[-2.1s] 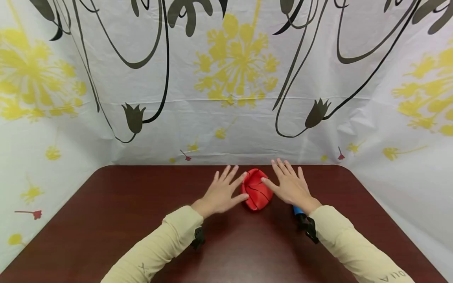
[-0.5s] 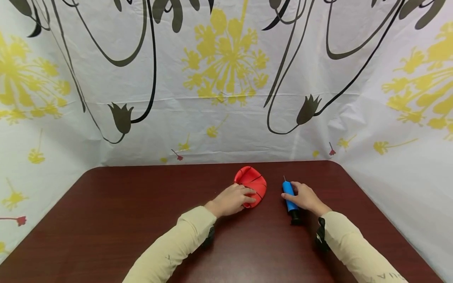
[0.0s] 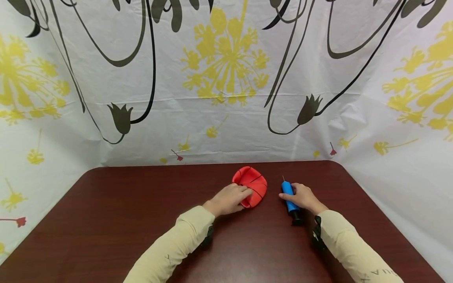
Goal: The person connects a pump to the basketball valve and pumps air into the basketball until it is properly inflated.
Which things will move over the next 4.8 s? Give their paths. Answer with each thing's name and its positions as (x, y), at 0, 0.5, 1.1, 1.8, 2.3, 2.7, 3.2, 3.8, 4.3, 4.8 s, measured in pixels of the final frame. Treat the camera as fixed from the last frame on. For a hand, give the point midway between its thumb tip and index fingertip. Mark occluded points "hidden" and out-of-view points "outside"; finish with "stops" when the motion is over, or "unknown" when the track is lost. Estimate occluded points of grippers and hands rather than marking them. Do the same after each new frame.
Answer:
red deflated basketball: (250, 186) (249, 186) (248, 183) (240, 189) (240, 193) (240, 191) (241, 192) (240, 193) (237, 194) (231, 200)
blue hand pump with black plunger: (291, 200) (289, 200) (291, 201) (289, 200) (284, 201) (279, 205) (276, 213) (280, 214) (282, 218) (278, 228)
left hand: (251, 202) (248, 204) (248, 200) (248, 189) (242, 193) (242, 193) (248, 192) (247, 184) (245, 189) (240, 196)
right hand: (290, 191) (288, 194) (292, 191) (289, 188) (283, 188) (277, 191) (271, 201) (274, 202) (271, 207) (264, 222)

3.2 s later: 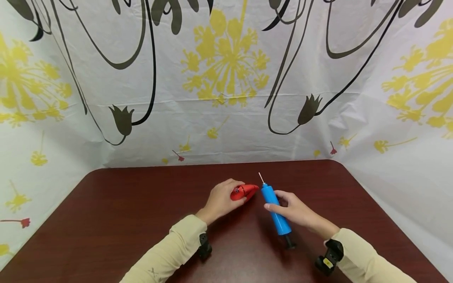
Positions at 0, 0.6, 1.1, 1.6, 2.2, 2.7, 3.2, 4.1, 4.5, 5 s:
red deflated basketball: (242, 192) (241, 193) (238, 194) (232, 200) (227, 201) (224, 200) (209, 192) (197, 185) (200, 192) (200, 191)
blue hand pump with black plunger: (277, 212) (280, 214) (282, 217) (279, 227) (274, 221) (273, 220) (268, 217) (255, 215) stops
left hand: (249, 191) (248, 184) (246, 189) (241, 196) (239, 200) (238, 201) (235, 200) (225, 191) (223, 199) (227, 200)
right hand: (272, 200) (275, 202) (272, 206) (265, 221) (260, 220) (263, 220) (261, 219) (239, 215) (244, 214) (239, 218)

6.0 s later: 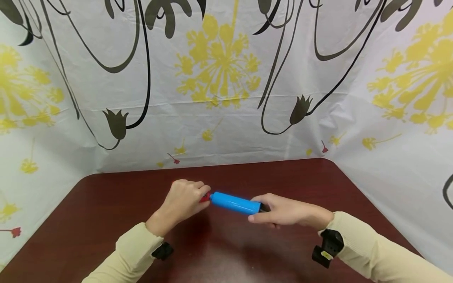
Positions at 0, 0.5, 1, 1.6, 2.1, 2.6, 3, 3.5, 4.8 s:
red deflated basketball: (192, 193) (183, 194) (182, 187) (177, 190) (171, 191) (166, 191) (161, 195) (153, 199) (168, 194)
blue hand pump with black plunger: (237, 204) (232, 203) (228, 199) (219, 203) (215, 207) (208, 203) (203, 204) (194, 206) (214, 200)
left hand: (214, 197) (233, 200) (243, 201) (236, 205) (228, 211) (221, 208) (215, 208) (208, 210) (226, 202)
right hand: (254, 219) (254, 217) (244, 218) (239, 220) (247, 221) (255, 223) (268, 229) (272, 229) (253, 209)

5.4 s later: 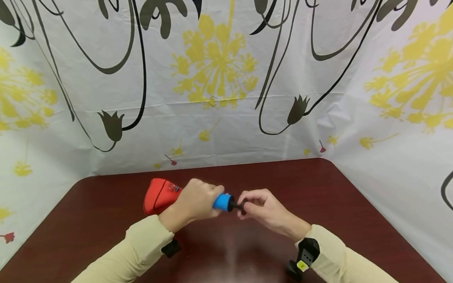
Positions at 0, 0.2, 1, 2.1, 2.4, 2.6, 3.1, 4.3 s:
red deflated basketball: (162, 197) (160, 198) (152, 199) (158, 206) (153, 206) (143, 202) (152, 204) (151, 205)
blue hand pump with black plunger: (210, 199) (204, 203) (195, 201) (203, 209) (195, 207) (188, 203) (197, 205) (198, 207)
left hand: (223, 203) (217, 206) (210, 204) (217, 213) (209, 210) (203, 206) (210, 209) (212, 212)
right hand: (247, 208) (255, 212) (264, 217) (246, 222) (251, 222) (262, 221) (250, 219) (232, 220)

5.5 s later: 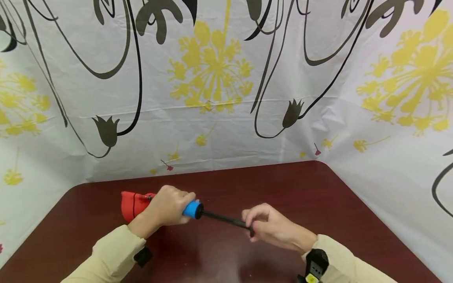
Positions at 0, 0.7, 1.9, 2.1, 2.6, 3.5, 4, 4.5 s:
red deflated basketball: (138, 207) (134, 205) (152, 209) (137, 207) (154, 209) (140, 209) (155, 212) (170, 207)
blue hand pump with black plunger: (180, 205) (173, 204) (194, 207) (180, 201) (195, 204) (177, 205) (193, 211) (200, 200)
left hand: (197, 209) (193, 204) (206, 209) (198, 205) (208, 205) (194, 208) (205, 214) (213, 206)
right hand: (251, 225) (245, 225) (233, 218) (253, 216) (233, 210) (253, 219) (239, 224) (231, 210)

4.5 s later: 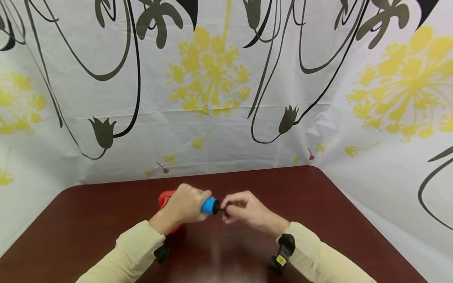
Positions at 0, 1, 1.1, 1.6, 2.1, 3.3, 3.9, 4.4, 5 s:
red deflated basketball: (168, 209) (145, 211) (144, 208) (156, 218) (163, 218) (156, 210) (146, 214) (159, 213) (156, 220)
blue hand pump with black plunger: (197, 203) (174, 207) (177, 208) (184, 210) (193, 212) (190, 209) (185, 210) (190, 208) (186, 211)
right hand: (229, 213) (247, 224) (244, 224) (239, 219) (228, 218) (243, 222) (260, 221) (244, 219) (234, 217)

